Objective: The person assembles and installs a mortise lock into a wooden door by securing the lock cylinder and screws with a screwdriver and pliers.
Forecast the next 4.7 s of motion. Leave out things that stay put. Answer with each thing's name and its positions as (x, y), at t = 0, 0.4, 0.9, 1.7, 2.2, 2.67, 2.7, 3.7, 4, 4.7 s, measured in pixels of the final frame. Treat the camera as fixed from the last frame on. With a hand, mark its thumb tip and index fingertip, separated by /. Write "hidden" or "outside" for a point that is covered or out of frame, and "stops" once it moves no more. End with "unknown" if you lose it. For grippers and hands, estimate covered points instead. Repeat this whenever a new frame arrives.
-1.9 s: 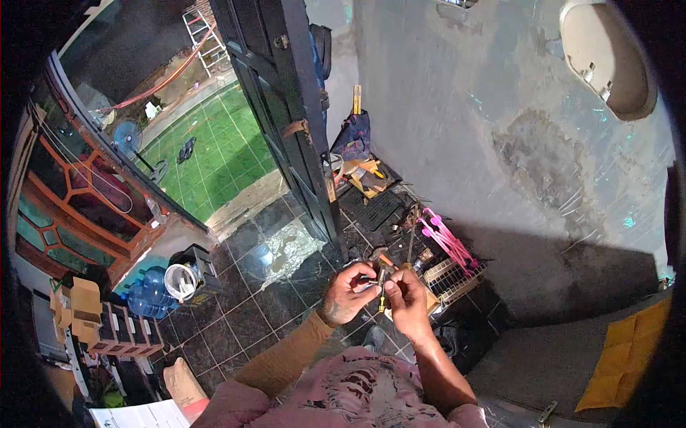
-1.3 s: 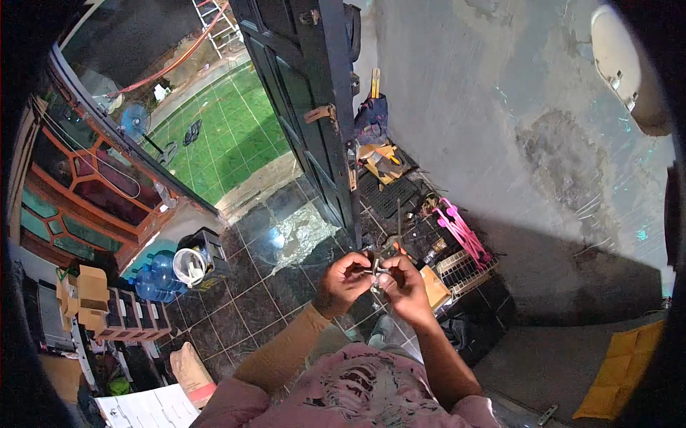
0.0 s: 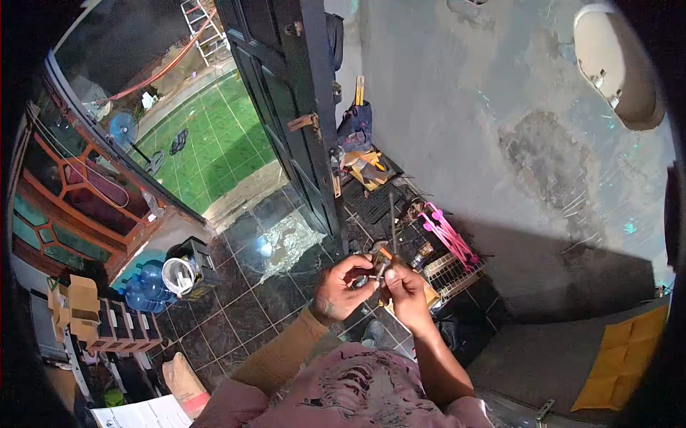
silver lock cylinder: (379, 272) (392, 270) (395, 266) (369, 260) (340, 253) (329, 250) (329, 249) (352, 286) (347, 284) (355, 262)
long silver screw: (377, 278) (394, 276) (392, 270) (359, 263) (343, 260) (333, 254) (333, 254) hidden hidden (359, 266)
long amber-handled screwdriver: (393, 244) (412, 247) (418, 243) (386, 236) (368, 235) (356, 230) (355, 229) (367, 256) (363, 254) (379, 246)
left hand: (374, 286)/(372, 267) (387, 283)/(385, 266) (391, 281)/(390, 265) (364, 272)/(360, 257) (336, 262)/(335, 249) (324, 260)/(324, 249) (324, 259)/(323, 249) (351, 285)/(351, 279) (343, 279)/(350, 277) (354, 261)/(358, 257)
right hand: (385, 273)/(386, 285) (405, 272)/(401, 286) (403, 270)/(405, 277) (376, 265)/(380, 278) (349, 258)/(351, 269) (337, 253)/(337, 260) (337, 253)/(337, 259) (362, 282)/(365, 284) (357, 286)/(355, 280) (362, 266)/(365, 266)

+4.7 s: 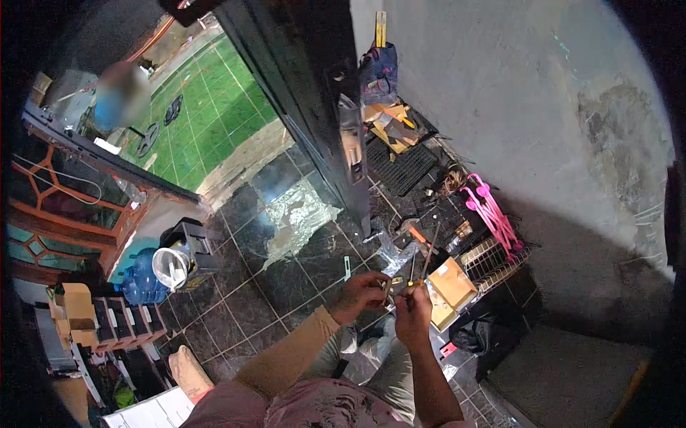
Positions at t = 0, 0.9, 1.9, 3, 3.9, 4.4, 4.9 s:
silver lock cylinder: (386, 291) (379, 272) (364, 283) (348, 280) (357, 273) (359, 262) (361, 261)
long silver screw: (391, 296) (385, 273) (370, 284) hidden (360, 272) (364, 263) (367, 262)
long amber-handled screwdriver: (426, 264) (406, 252) (386, 268) (367, 265) (375, 257) (380, 254) (382, 252)
left hand: (383, 292)/(391, 281) (375, 266)/(384, 260) (362, 277)/(372, 273) (346, 273)/(353, 270) (355, 264)/(363, 268) (359, 262)/(364, 255) (360, 258)/(364, 254)
right hand: (396, 297)/(401, 297) (389, 272)/(391, 273) (375, 287)/(374, 285) (356, 285)/(355, 283) (364, 275)/(364, 272) (368, 263)/(371, 265) (370, 263)/(371, 267)

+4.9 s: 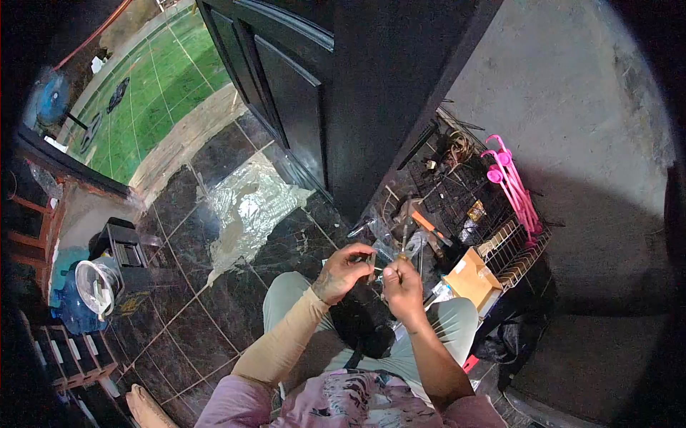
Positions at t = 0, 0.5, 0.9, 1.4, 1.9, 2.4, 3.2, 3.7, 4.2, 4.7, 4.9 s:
silver lock cylinder: (371, 267) (366, 269) (349, 265) (362, 265) (311, 289) (236, 242) hidden hidden hidden hidden hidden
long silver screw: (379, 269) (380, 265) (403, 247) hidden hidden hidden hidden hidden hidden hidden hidden
long amber-handled screwdriver: (404, 248) (407, 254) (423, 240) (415, 233) hidden hidden hidden hidden hidden hidden hidden
left hand: (370, 263)/(375, 255) (369, 260)/(373, 254) (348, 255)/(355, 245) (351, 250)/(353, 225) (290, 282)/(292, 265) (192, 234)/(193, 211) unknown
right hand: (385, 270)/(387, 276) (387, 266)/(394, 269) (409, 248)/(409, 256) (411, 237)/(412, 234) (397, 250)/(399, 250) (582, 58)/(580, 52) unknown

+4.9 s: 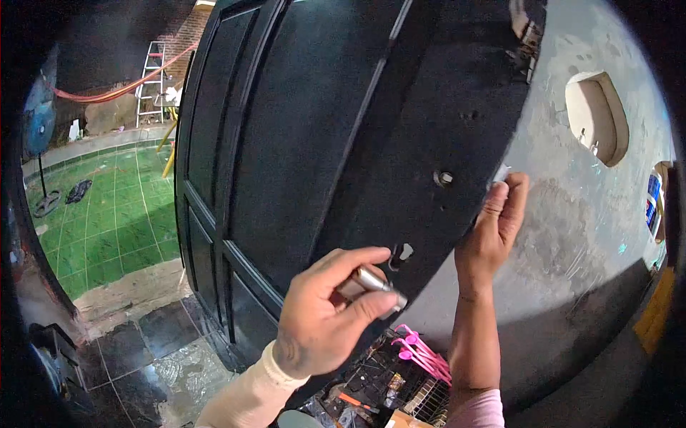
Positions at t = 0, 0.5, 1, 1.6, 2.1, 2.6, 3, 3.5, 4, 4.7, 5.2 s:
silver lock cylinder: (376, 288) (360, 275) (371, 263) (388, 264) (377, 269) (376, 320) (393, 350) (431, 342) (433, 336) hidden hidden
long silver screw: hidden hidden (515, 189) (518, 197) (513, 200) (534, 196) (533, 194) (527, 183) (520, 172) (518, 178) (522, 180)
black paneled wooden door: (327, 160) (330, 181) (321, 174) (320, 172) (322, 174) (327, 181) (321, 177) (340, 172) (342, 166) (345, 166) (350, 174)
metal mortise lock body: (493, 193) (493, 193) (488, 210) (491, 204) (491, 208) (478, 235) (481, 237) (489, 245) (484, 234) (477, 231) (478, 233)
left hand: (391, 298)/(383, 254) (374, 273)/(354, 243) (362, 273)/(354, 230) (378, 274)/(377, 247) (365, 279)/(364, 252) (371, 321)/(375, 295) (392, 357)/(401, 331) (462, 330)/(448, 314) (443, 315)/(444, 310) (441, 308)/(432, 311) (424, 308)/(418, 315)
right hand: (502, 181)/(492, 193) (471, 241)/(466, 244) (503, 170)/(495, 196) (514, 163)/(495, 182) (508, 174)/(493, 185) (522, 169)/(508, 199) (521, 168)/(509, 196) (511, 154)/(511, 170) (503, 150)/(502, 170) (504, 151)/(501, 176) (499, 153)/(500, 176)

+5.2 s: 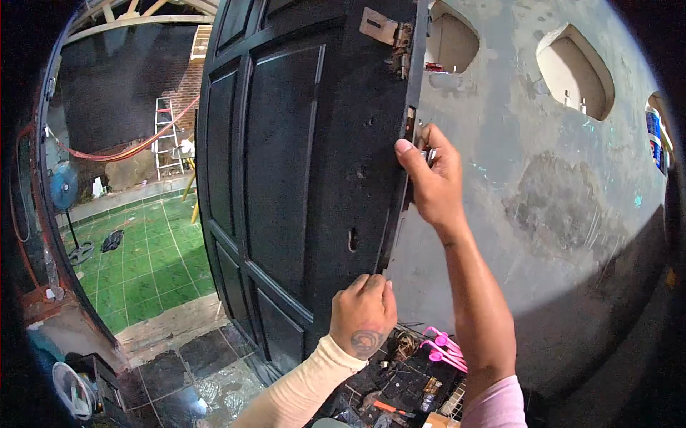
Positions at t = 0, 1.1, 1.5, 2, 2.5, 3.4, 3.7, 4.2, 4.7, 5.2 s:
long silver screw: (432, 155) (440, 156) (473, 190) (509, 235) (466, 308) (470, 340) (474, 358) (424, 359) hidden hidden
black paneled wooden door: (300, 187) (299, 187) (293, 183) (309, 206) stops
metal mortise lock body: (399, 209) (404, 203) (426, 207) (448, 272) (390, 320) (414, 372) (411, 380) (392, 381) (357, 403) (366, 398)
left hand: (384, 284)/(380, 290) (380, 296)/(353, 241) (376, 296)/(350, 238) (419, 357)/(393, 282) (369, 373)/(400, 330) outside/(403, 400) outside/(393, 401) (386, 426)/(392, 403) (339, 403)/(363, 409) (356, 402)/(374, 397)
right hand: (398, 141)/(413, 159) (405, 155)/(406, 146) (445, 164)/(450, 155) (481, 232)/(486, 220) (446, 310)/(446, 308) (450, 337)/(446, 343) (453, 355)/(449, 359) (418, 357)/(407, 355) outside outside

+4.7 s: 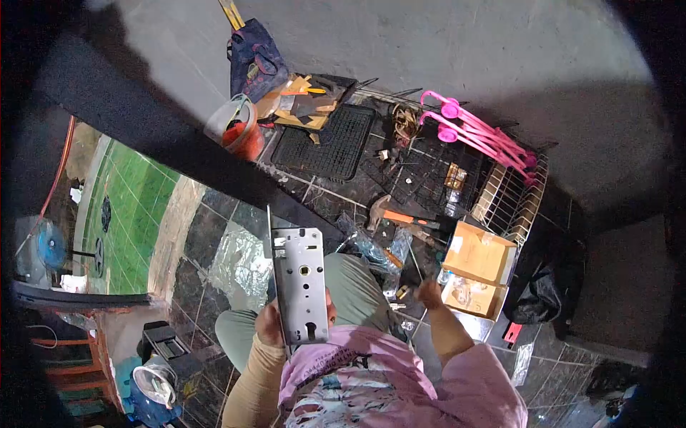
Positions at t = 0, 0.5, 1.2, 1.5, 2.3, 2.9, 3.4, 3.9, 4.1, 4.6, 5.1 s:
long amber-handled screwdriver: hidden hidden hidden (402, 289) (395, 262) hidden hidden hidden hidden hidden hidden
yellow and black screwdriver: (419, 273) (426, 268) (385, 279) (424, 271) (435, 291) (448, 314) stops
metal mortise lock body: (299, 284) (282, 300) (165, 331) (219, 333) (259, 340) hidden hidden hidden hidden hidden hidden
left hand: (255, 306)/(321, 285) (252, 325)/(308, 283) (166, 364)/(179, 308) (220, 360)/(232, 316) (256, 372)/(283, 329) unknown
right hand: (416, 290)/(419, 287) (426, 290)/(431, 278) (412, 306)/(420, 277) (421, 290)/(428, 285) (396, 271)/(397, 265) unknown

